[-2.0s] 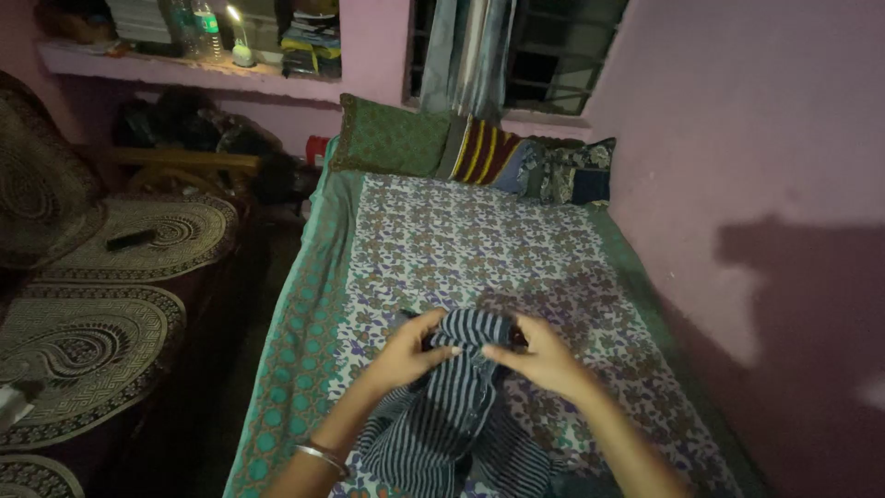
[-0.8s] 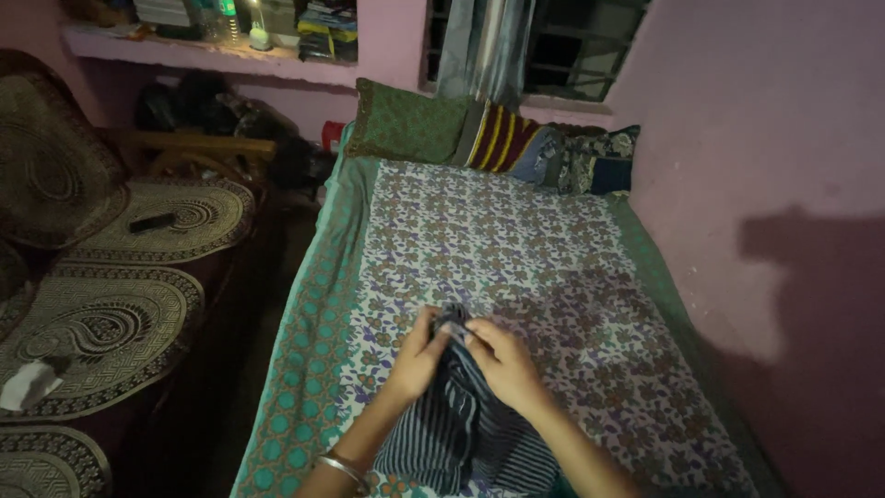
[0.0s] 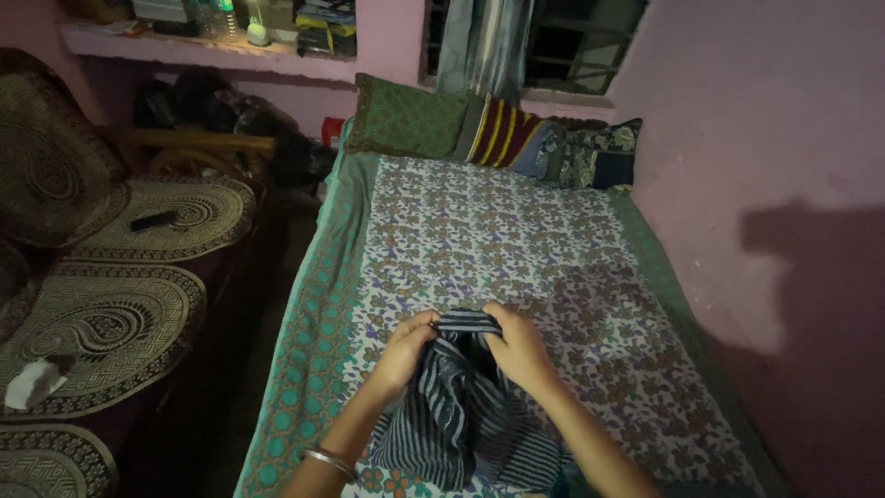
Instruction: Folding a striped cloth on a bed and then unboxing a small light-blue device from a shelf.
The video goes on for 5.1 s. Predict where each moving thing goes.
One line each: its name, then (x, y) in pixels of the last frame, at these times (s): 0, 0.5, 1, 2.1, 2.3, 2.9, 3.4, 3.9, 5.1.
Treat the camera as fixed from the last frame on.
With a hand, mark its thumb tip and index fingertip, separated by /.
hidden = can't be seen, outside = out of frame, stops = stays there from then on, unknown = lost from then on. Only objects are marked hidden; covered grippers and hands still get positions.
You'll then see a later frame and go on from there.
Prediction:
dark striped cloth: (459, 408) (457, 410) (451, 388) (448, 415) (481, 393) (491, 346) (481, 321) (463, 298) (434, 358)
left hand: (434, 333)/(442, 333) (431, 335)/(444, 328) (436, 294)/(444, 290) (443, 302)/(448, 311) (431, 356)/(467, 328) (360, 316)/(350, 297) (302, 303)/(294, 261) (323, 213)/(280, 196) (319, 401)/(308, 384)
right hand: (486, 331)/(484, 310) (453, 342)/(458, 323) (477, 295)/(484, 274) (477, 348)/(474, 317) (529, 328)/(508, 302) (640, 234)/(638, 206) (622, 246)/(612, 224) (666, 237)/(663, 216) (576, 388)/(565, 371)

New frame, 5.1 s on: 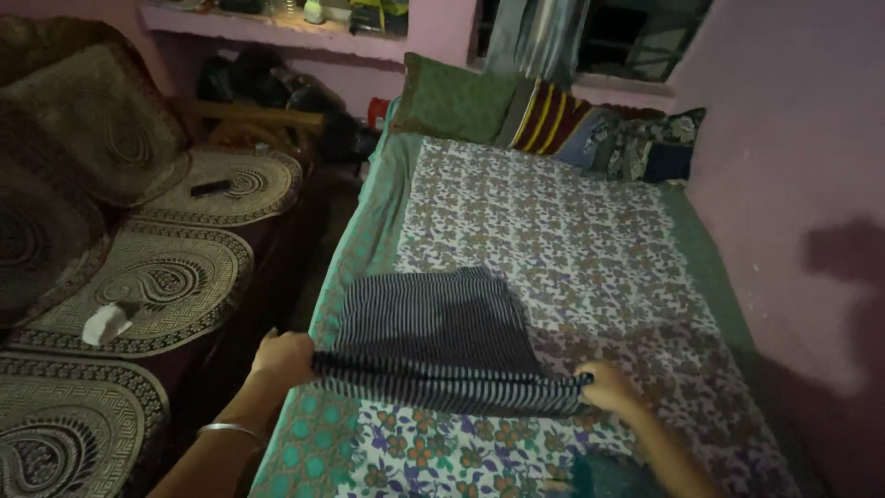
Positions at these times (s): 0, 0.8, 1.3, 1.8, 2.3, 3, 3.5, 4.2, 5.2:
dark striped cloth: (436, 346) (438, 329) (431, 320) (431, 336) (441, 323) (477, 246) (482, 238) (483, 257) (450, 402)
left hand: (316, 375)/(308, 358) (335, 279)/(327, 271) (359, 317)/(340, 293) (348, 340)/(314, 341) (327, 276)/(317, 285) (351, 133)/(343, 113) (353, 115)/(347, 96) (349, 168)/(352, 166) (343, 421)/(325, 409)
right hand: (585, 393)/(576, 374) (550, 291)/(561, 283) (474, 328)/(484, 309) (526, 388)/(551, 398) (560, 318)/(590, 337) (628, 235)/(610, 247) (640, 235)/(660, 239) (637, 244)/(634, 225) (564, 458)/(576, 445)

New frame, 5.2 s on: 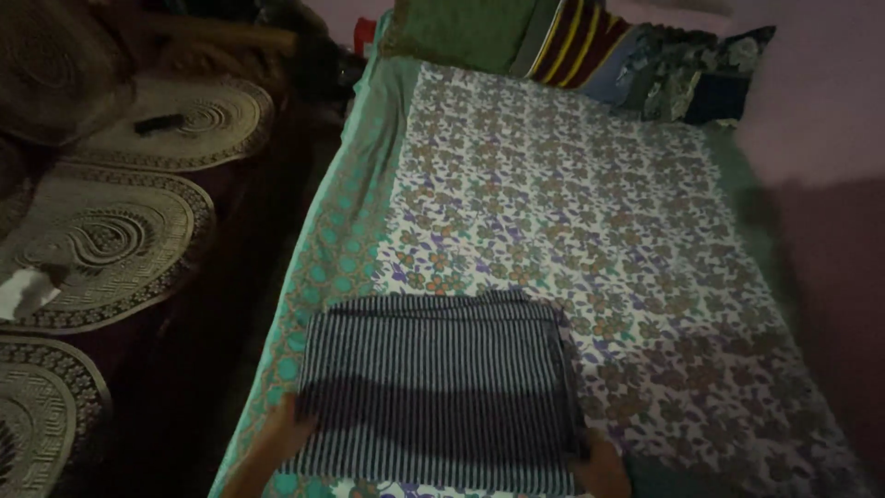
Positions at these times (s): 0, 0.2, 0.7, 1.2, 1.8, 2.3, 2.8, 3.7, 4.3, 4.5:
dark striped cloth: (440, 391) (433, 401) (444, 431) (445, 427) (447, 404) (441, 440) outside outside outside outside
left hand: (314, 416)/(294, 399) (323, 393)/(291, 379) (357, 389)/(340, 346) (356, 376)/(345, 358) (353, 395)/(348, 378) (331, 431)/(334, 414) outside outside outside outside
right hand: (567, 454)/(580, 437) (552, 431)/(582, 407) (550, 390)/(558, 361) (548, 359)/(547, 348) (563, 394)/(555, 372) (579, 458)/(562, 421) outside outside outside outside

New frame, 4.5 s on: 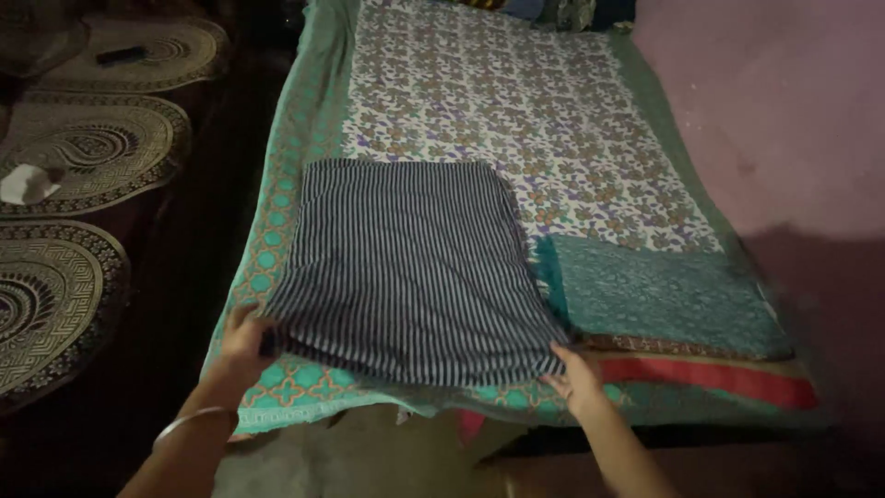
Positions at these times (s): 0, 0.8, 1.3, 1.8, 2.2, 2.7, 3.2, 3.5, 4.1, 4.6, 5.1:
dark striped cloth: (408, 274) (409, 223) (416, 213) (420, 227) (415, 233) (453, 225) (584, 243) (579, 274) (570, 280) (570, 263) (563, 245)
left hand: (275, 322)/(272, 299) (267, 225)/(263, 225) (272, 163)/(278, 172) (329, 209)/(308, 217) (326, 204)/(310, 225) (354, 180)/(346, 189) (487, 201)/(476, 204) (492, 259)/(464, 234) (493, 266)/(458, 259) (491, 252)/(456, 245) (476, 253)/(444, 249)
right hand: (552, 349)/(563, 357) (570, 247)/(564, 245) (554, 164)/(553, 167) (508, 238)/(533, 226) (516, 254)/(539, 246) (556, 227)/(584, 238) (732, 249)/(771, 264) (677, 303)/(724, 304) (626, 301)/(617, 337) (623, 290)/(634, 320) (625, 273)/(637, 293)

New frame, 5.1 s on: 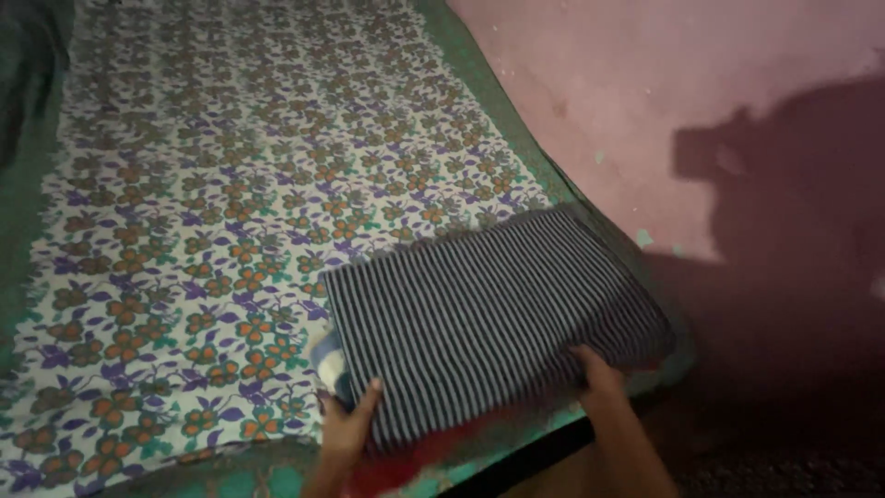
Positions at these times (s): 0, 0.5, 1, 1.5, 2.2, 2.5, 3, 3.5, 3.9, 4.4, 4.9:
dark striped cloth: (487, 321) (511, 314) stops
left hand: (375, 385)/(335, 379) (421, 356)/(376, 312) (457, 353)/(437, 311) (413, 347)/(377, 301) outside unknown
right hand: (573, 347)/(592, 354) (561, 328)/(621, 303) (534, 334)/(564, 312) (489, 341)/(525, 294) (68, 492)/(85, 369) outside outside outside outside outside outside

